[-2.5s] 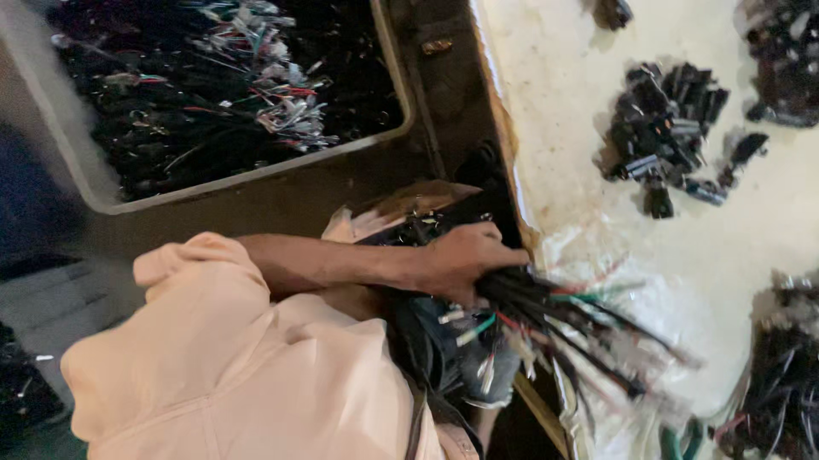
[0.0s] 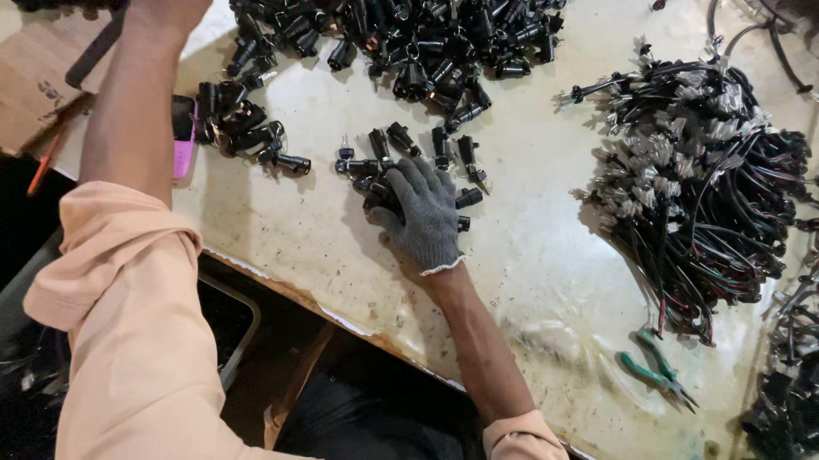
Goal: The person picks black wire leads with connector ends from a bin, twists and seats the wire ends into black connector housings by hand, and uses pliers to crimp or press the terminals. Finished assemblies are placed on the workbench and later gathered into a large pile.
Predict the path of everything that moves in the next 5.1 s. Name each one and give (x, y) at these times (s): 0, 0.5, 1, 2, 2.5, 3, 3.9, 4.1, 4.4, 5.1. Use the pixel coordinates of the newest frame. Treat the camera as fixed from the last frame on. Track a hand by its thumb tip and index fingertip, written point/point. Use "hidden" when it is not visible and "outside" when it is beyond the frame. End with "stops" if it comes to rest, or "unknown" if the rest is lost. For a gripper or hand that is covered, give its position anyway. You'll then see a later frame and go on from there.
green-handled pliers: (659, 373) (659, 373) (659, 373) (643, 358) (708, 226) (774, 92) (754, 134) (721, 127) (681, 133) (765, 134)
large pile of black wire leads: (697, 204) (697, 204) (697, 204) (697, 204) (673, 195) (674, 199) (583, 260) (589, 264) (580, 271) (580, 271)
small bunch of black wire leads: (633, 87) (633, 87) (633, 87) (633, 87) (633, 87) (633, 87) (633, 87) (633, 87) (633, 87) (576, 100)
pair of black wire leads: (761, 32) (761, 32) hidden hidden hidden hidden hidden hidden hidden (731, 104)
right hand: (371, 214)/(394, 172) (374, 213)/(394, 171) (363, 214)/(386, 161) (629, 353)/(652, 342) unknown

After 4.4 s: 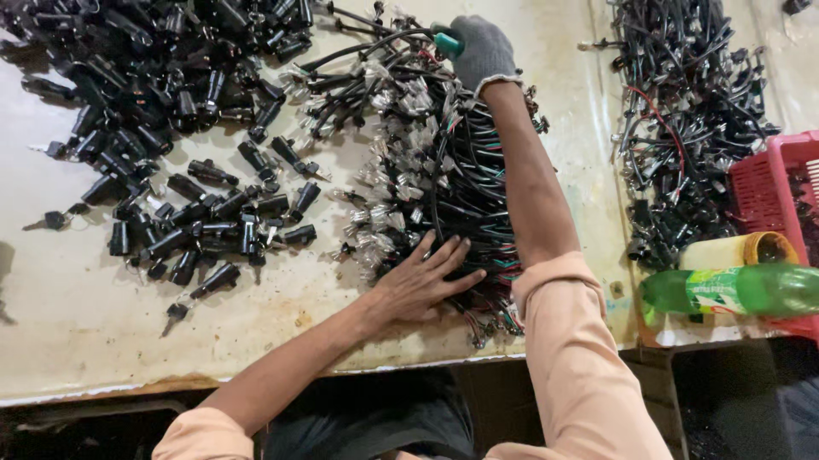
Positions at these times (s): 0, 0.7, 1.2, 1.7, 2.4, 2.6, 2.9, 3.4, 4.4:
green-handled pliers: (449, 45) (496, 20) (569, 65) (581, 77) (456, 80) (459, 81) (456, 79) (522, 211) (443, 271)
small bunch of black wire leads: (346, 70) (378, 44) (372, 68) (374, 65) (381, 53) (392, 68) (412, 94) (456, 152) (436, 180)
pair of black wire leads: hidden outside (529, 12) (552, 28) (432, 60) (435, 61) (424, 63) hidden hidden
left hand: (453, 315)/(484, 271) (423, 73)/outside (426, 69)/(413, 33) (435, 77)/(423, 45) (440, 54)/(447, 8) unknown
right hand: (434, 28)/(445, 27) (482, 17)/outside (528, 65)/(538, 36) (548, 71)/(572, 23) (449, 74)/(447, 56) (449, 72)/(446, 52) (446, 67)/(448, 47) (490, 214)/(501, 189) (448, 255)/(447, 252)

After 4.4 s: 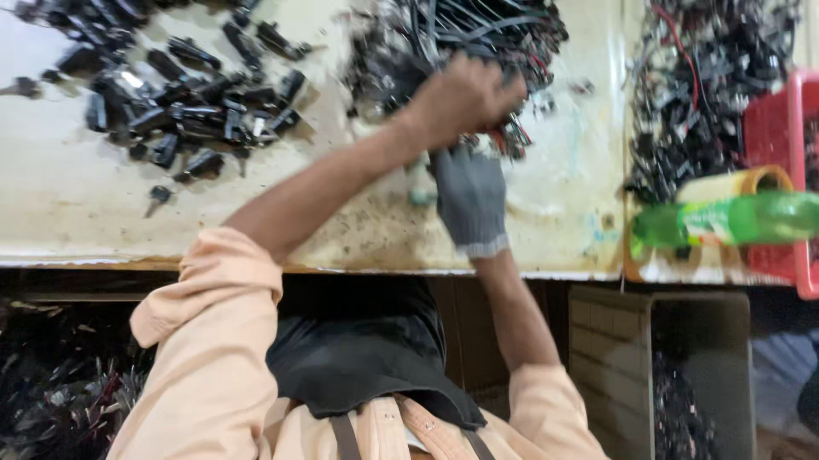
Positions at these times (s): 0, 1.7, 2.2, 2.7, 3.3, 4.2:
green-handled pliers: (429, 181) (353, 63) (393, 142) (432, 222) (447, 246) (392, 325)
black key switch: hidden hidden hidden (318, 146) (250, 383) (352, 307)
black wire lead with connector: hidden hidden (366, 198) (365, 196) (379, 254) (304, 270)
right hand: (436, 167)/(435, 162) (363, 61)/(363, 43) unknown

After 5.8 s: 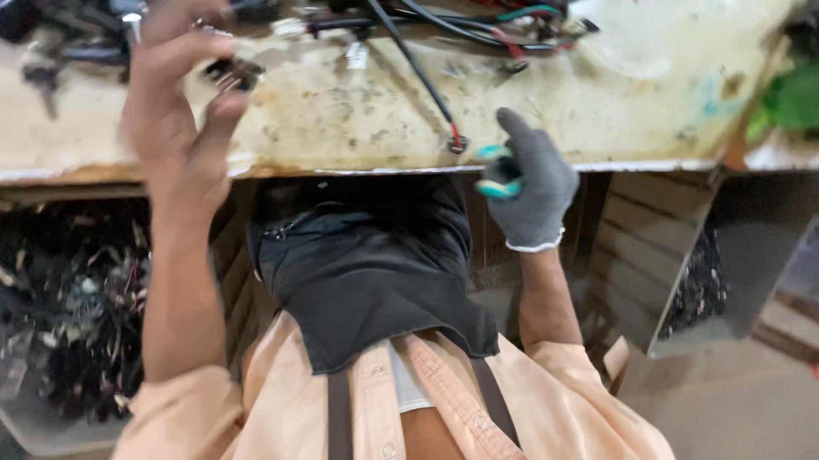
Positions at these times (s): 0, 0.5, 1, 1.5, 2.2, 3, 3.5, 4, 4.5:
green-handled pliers: (499, 172) (433, 146) (400, 268) (553, 204) (482, 199) (491, 93) (413, 247) (558, 205) (390, 122)
black key switch: (230, 73) (349, 170) (363, 204) (372, 228) (402, 171) hidden hidden hidden hidden
black wire lead with connector: (416, 70) (412, 65) (380, 109) (353, 109) (307, 93) hidden hidden hidden hidden
black key switch: hidden hidden hidden hidden hidden (258, 41) (375, 197) (372, 225) (365, 218)
black wire lead with connector: hidden hidden hidden hidden hidden (451, 41) (340, 84) (323, 136) (441, 248)
left hand: (269, 126)/(241, 82) (358, 186)/(363, 163) (384, 210)/(400, 191) (397, 245)/(391, 214) (430, 196)/(418, 177) (289, 65)/(258, 22) (389, 206)/(396, 172) (396, 240)/(395, 203) (332, 210)/(351, 188)
right hand: (495, 151)/(500, 104) (444, 152)/(462, 114) (403, 235)/(382, 220) (418, 192)/(421, 172) (408, 208)/(424, 170) (492, 111)/(514, 89) (400, 217)/(404, 203) (474, 205)/(471, 202) (406, 106)/(398, 68)

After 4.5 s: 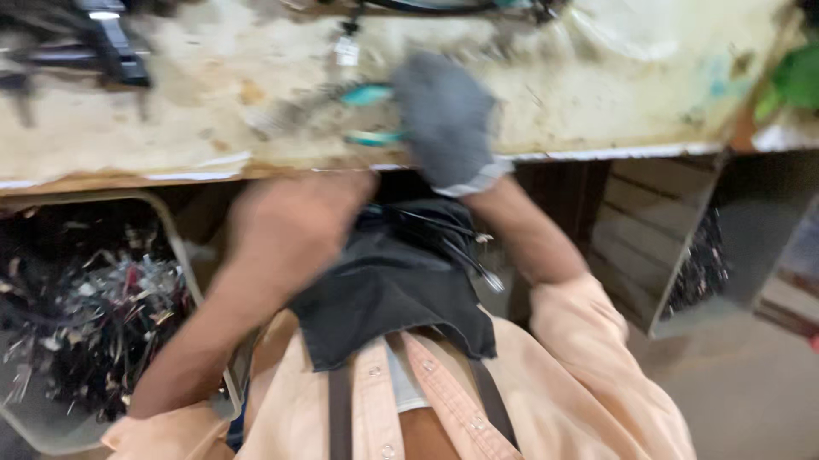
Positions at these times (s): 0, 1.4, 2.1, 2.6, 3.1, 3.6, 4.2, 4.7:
green-handled pliers: (384, 115) (473, 123) (454, 173) (502, 110) (475, 129) (521, 106) (494, 107) (436, 224)
black key switch: hidden hidden (363, 199) (387, 257) hidden hidden hidden hidden
black wire lead with connector: hidden (370, 64) (298, 117) (337, 167) hidden hidden hidden hidden
black key switch: hidden hidden hidden hidden hidden (152, 100) (342, 174) (367, 200)
black wire lead with connector: hidden hidden hidden hidden (400, 58) (447, 34) (500, 3) (407, 64)
right hand: (400, 97)/(390, 57) (472, 121)/(484, 95) (402, 196)/(405, 169) (432, 172)/(447, 146) (492, 99)/(495, 58) (488, 100)/(521, 76) (492, 103)/(506, 84) (427, 181)/(421, 173)

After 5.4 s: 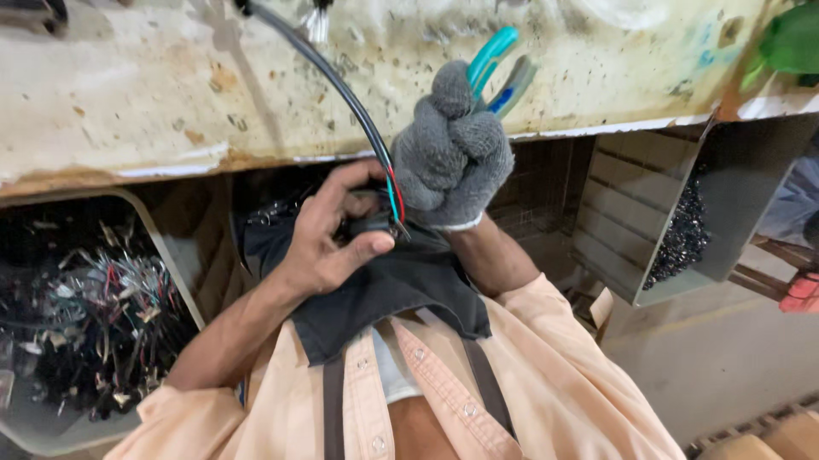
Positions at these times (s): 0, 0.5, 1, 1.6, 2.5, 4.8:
green-handled pliers: (494, 79) (494, 80) (494, 81) (495, 63) (437, 206) (422, 104)
black wire lead with connector: (343, 92) (412, 205) hidden hidden hidden hidden
black key switch: hidden hidden hidden (348, 173) (355, 198) hidden
black wire lead with connector: hidden hidden (476, 3) (475, 2) (385, 81) hidden
left hand: (390, 239)/(378, 173) (361, 197)/(372, 147) unknown

